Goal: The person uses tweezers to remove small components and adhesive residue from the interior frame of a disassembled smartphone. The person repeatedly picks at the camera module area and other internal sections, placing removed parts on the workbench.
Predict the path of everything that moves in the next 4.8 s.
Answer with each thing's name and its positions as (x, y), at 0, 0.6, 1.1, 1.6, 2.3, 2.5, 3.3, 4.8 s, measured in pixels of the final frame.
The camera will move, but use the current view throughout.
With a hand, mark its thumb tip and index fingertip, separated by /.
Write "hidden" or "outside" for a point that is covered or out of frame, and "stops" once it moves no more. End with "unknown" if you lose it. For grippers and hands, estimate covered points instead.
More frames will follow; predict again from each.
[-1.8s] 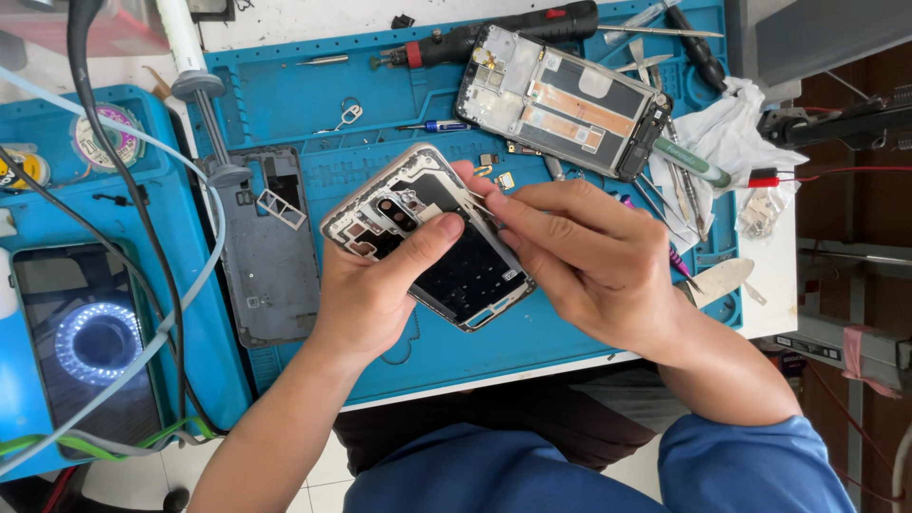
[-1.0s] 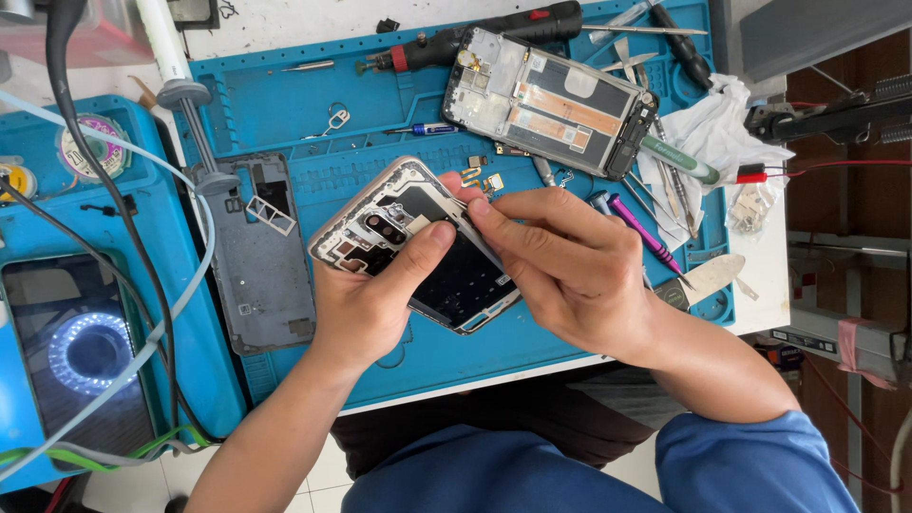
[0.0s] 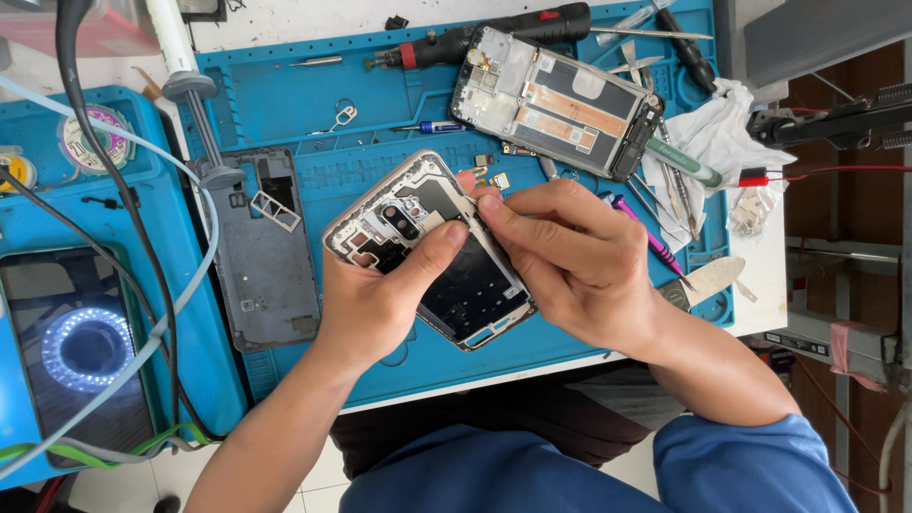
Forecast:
opened smartphone with camera module: (430, 251) (443, 259) (433, 251) (437, 253) (444, 261) (438, 257) (445, 262) (458, 274)
metal tweezers: (502, 224) (510, 233) (524, 235) (524, 240) (534, 235) (533, 236) (544, 219) (539, 223)
left hand: (463, 235)/(466, 195) (475, 239)/(477, 198) (464, 238)/(466, 190) (471, 243)/(469, 193) (474, 246)/(473, 212) (470, 241)/(470, 194) (481, 253)/(488, 210) (492, 256)/(495, 221)
right hand: (509, 234)/(488, 213) (505, 231)/(481, 204) (512, 241)/(490, 206) (508, 240)/(485, 208) (514, 237)/(490, 201) (515, 240)/(489, 203) (531, 236)/(509, 186) (531, 228)/(505, 188)

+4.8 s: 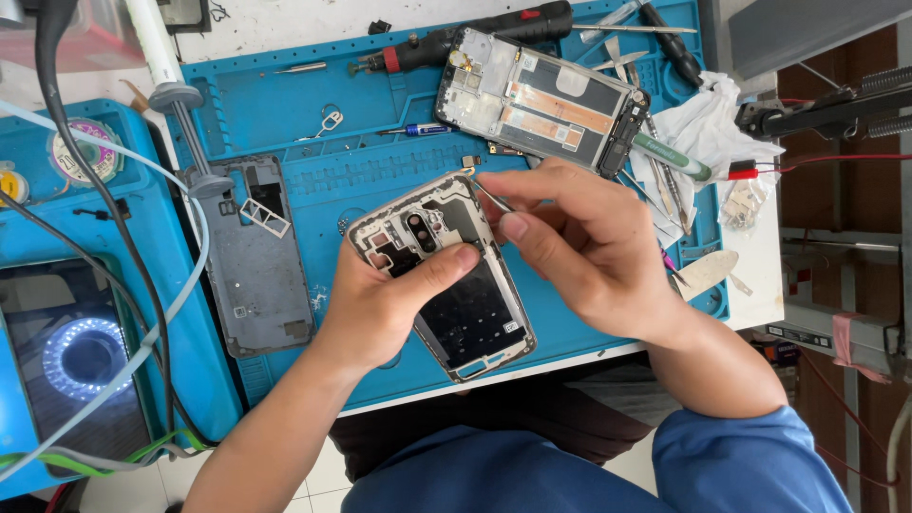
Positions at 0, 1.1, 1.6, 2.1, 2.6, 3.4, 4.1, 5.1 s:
opened smartphone with camera module: (443, 275) (431, 263) (432, 270) (417, 257) (426, 263) (430, 271) (424, 261) (425, 253)
metal tweezers: (522, 222) (515, 235) (523, 227) (549, 209) (620, 129) (666, 109) (571, 187) (501, 231)
left hand: (475, 257)/(478, 221) (462, 250)/(463, 198) (465, 254)/(472, 225) (442, 240)/(450, 185) (449, 247)/(461, 193) (453, 254)/(470, 202) (449, 244)/(465, 197) (450, 240)/(456, 187)
right hand: (514, 227)/(487, 188) (495, 236)/(470, 205) (510, 225)/(482, 195) (545, 197)/(510, 170) (629, 94)/(620, 113) (693, 62)/(685, 85) (584, 184)/(528, 167) (495, 240)/(477, 214)

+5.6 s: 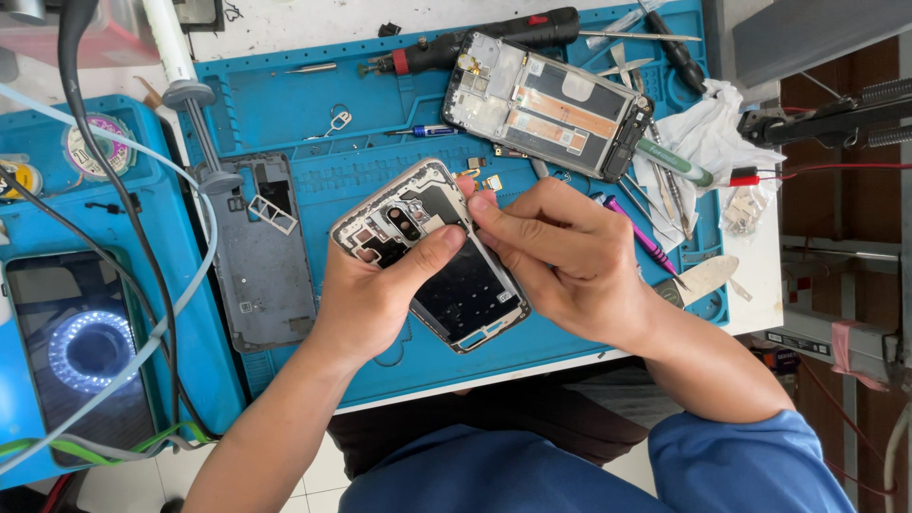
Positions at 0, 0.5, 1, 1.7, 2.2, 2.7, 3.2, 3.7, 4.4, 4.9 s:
metal tweezers: (507, 232) (513, 240) (514, 243) (517, 244) (524, 244) stops

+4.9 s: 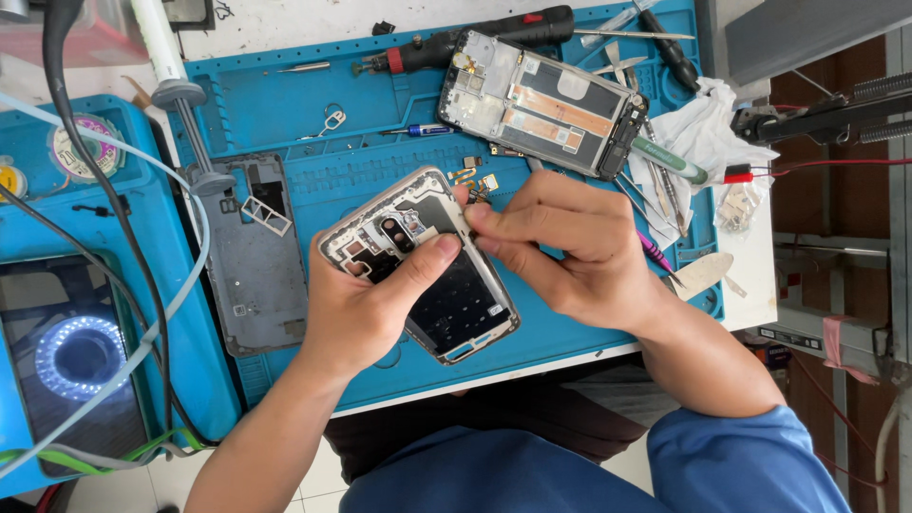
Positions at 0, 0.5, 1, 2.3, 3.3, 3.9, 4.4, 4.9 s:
opened smartphone with camera module: (422, 265) (421, 262) (425, 261) (433, 262) (442, 280) (441, 295) (449, 304) (446, 303)
metal tweezers: (523, 244) (519, 237) (521, 239) (528, 243) (537, 235) (539, 247) (542, 224) (540, 228)
left hand: (455, 249)/(457, 206) (453, 247)/(454, 203) (457, 248)/(455, 202) (465, 252)/(464, 205) (478, 264)/(483, 222) (475, 280)/(488, 223) (490, 290)/(507, 243) (480, 264)/(493, 188)
right hand: (488, 246)/(476, 225) (485, 244)/(474, 226) (485, 243)/(474, 220) (487, 243)/(487, 236) (493, 242)/(490, 221) (502, 256)/(489, 231) (525, 227)/(515, 198) (502, 238)/(492, 214)

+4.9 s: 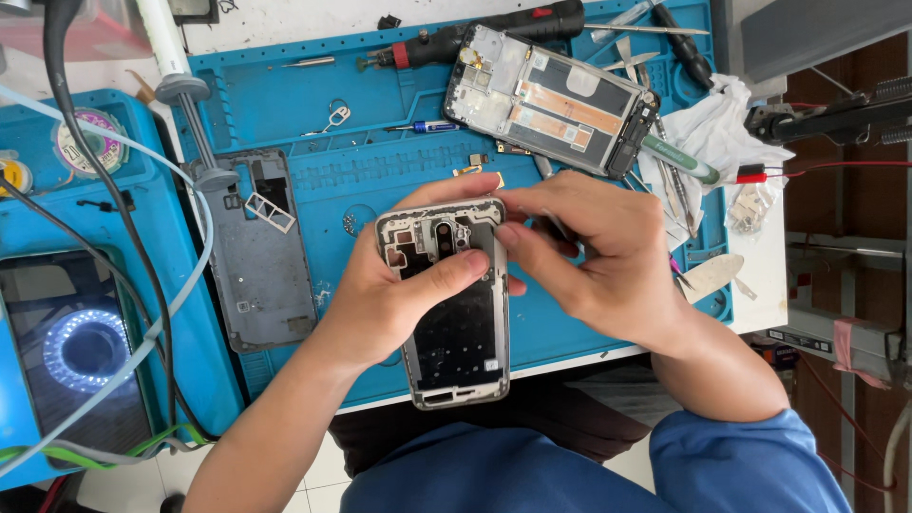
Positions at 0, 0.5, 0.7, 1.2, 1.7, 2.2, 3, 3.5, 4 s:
opened smartphone with camera module: (450, 304) (448, 303) (448, 303) (447, 302) (426, 272) (433, 264) (449, 274) (427, 271) (424, 277)
metal tweezers: (547, 228) (538, 232) (539, 235) (539, 234) (546, 213) (514, 232) (523, 238) (545, 220) (512, 238)
left hand: (484, 265)/(499, 187) (484, 264)/(498, 195) (484, 264)/(497, 196) (485, 264)/(498, 196) (452, 238)/(464, 160) (462, 246)/(474, 184) (479, 256)/(488, 199) (452, 260)/(461, 154) (291, 197)/(457, 157)
right hand: (508, 238)/(498, 213) (509, 234)/(499, 211) (509, 235)/(499, 213) (510, 231)/(499, 212) (538, 228)/(506, 166) (502, 240)/(492, 200) (505, 234)/(492, 196) (543, 229)/(530, 178) (519, 244)/(491, 209)

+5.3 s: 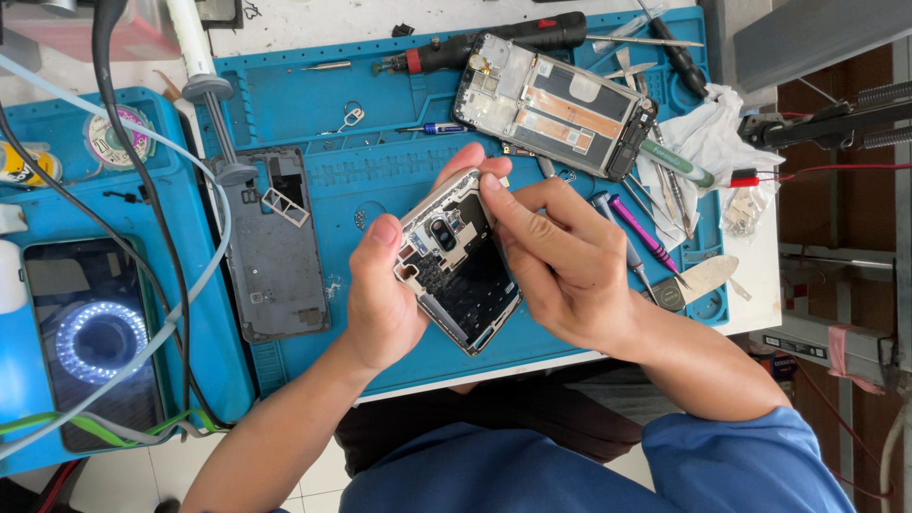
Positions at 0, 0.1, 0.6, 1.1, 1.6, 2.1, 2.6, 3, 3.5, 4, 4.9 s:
opened smartphone with camera module: (459, 261) (460, 259) (450, 275) (441, 270) (446, 268) (446, 269) (444, 270) (436, 280) (429, 290) (430, 299) (425, 306)
metal tweezers: (510, 232) (509, 229) (531, 220) (541, 218) (522, 219) (526, 200) (522, 200) (535, 195) (549, 199) (542, 210) (542, 217)
left hand: (391, 228)/(481, 162) (399, 228)/(482, 162) (375, 199)/(484, 159) (362, 192)/(473, 155) (368, 196)/(477, 163) (376, 197)/(480, 162) (376, 191)/(481, 163) (367, 175)/(488, 169) (385, 171)/(501, 189) (393, 178)/(506, 201) (400, 179)/(508, 197)
right hand: (513, 231)/(492, 191) (511, 226)/(493, 188) (529, 229)/(508, 188) (531, 227)/(517, 196) (515, 227)/(503, 196) (530, 204)/(513, 191) (547, 199)/(500, 183) (541, 216)/(521, 201) (569, 210)/(538, 200) (590, 202)/(536, 208) (585, 222)/(536, 232)

